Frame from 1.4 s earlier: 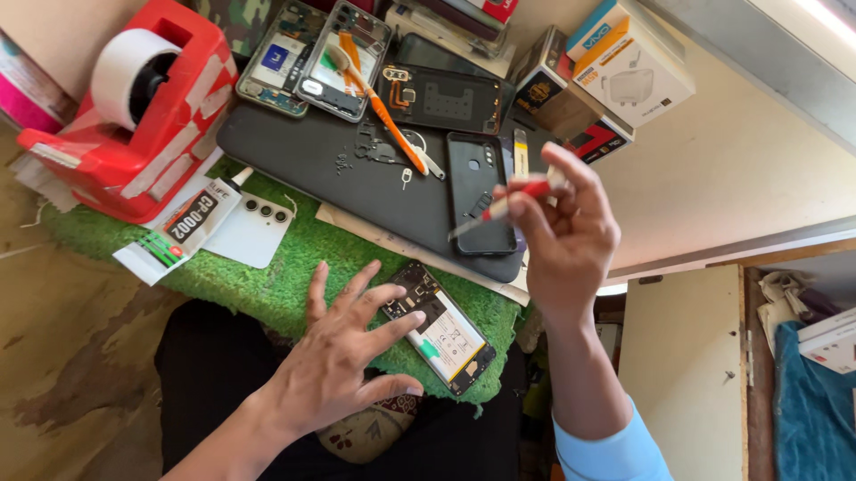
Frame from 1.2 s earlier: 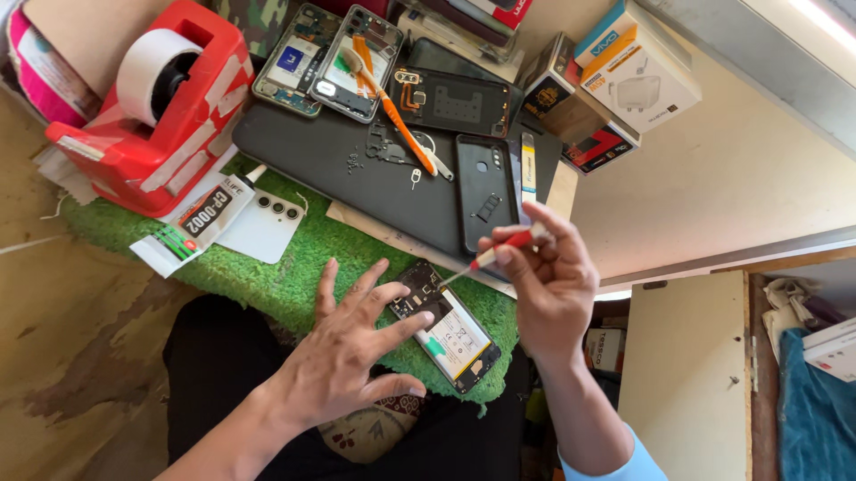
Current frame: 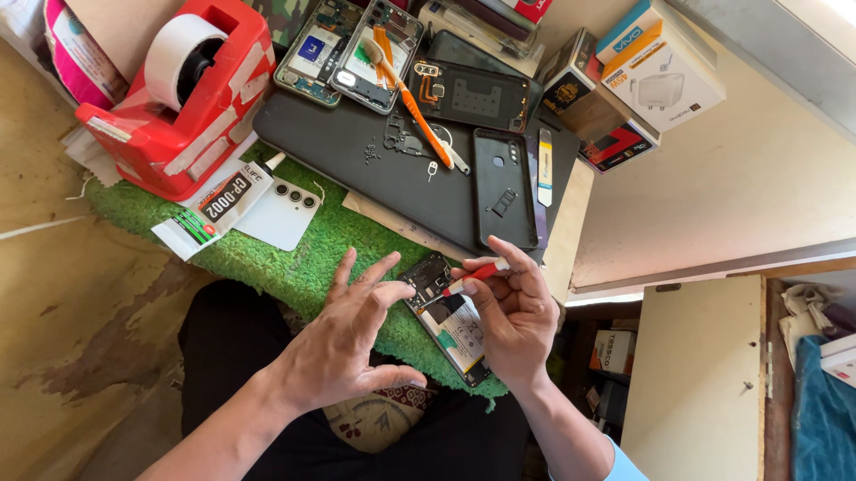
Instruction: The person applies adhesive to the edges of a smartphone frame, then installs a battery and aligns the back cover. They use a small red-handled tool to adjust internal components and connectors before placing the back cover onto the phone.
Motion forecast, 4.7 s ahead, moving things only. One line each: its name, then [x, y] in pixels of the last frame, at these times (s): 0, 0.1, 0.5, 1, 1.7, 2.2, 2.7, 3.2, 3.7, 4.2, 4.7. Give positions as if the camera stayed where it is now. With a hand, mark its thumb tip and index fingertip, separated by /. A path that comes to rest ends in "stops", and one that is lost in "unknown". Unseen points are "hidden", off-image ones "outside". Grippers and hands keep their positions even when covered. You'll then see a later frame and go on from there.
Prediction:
small red-handled screwdriver: [467, 279] [466, 279] [463, 284] [463, 283] [460, 286] [428, 302] [424, 300] [426, 301] [427, 302] [429, 303] hidden
left hand: [424, 390]/[408, 284] [423, 391]/[409, 285] [424, 389]/[410, 292] [421, 388]/[408, 289] [420, 385]/[409, 297] [423, 383]/[413, 302] [424, 388]/[421, 298] [419, 405]/[432, 333] stops
right hand: [472, 281]/[491, 239] [470, 282]/[490, 239] [461, 288]/[484, 244] [464, 286]/[488, 242] [461, 289]/[487, 244] [424, 310]/[422, 275] [438, 311]/[424, 282] [428, 306]/[406, 283] [424, 309]/[409, 286] [434, 313]/[433, 285] [431, 316]/[410, 293]

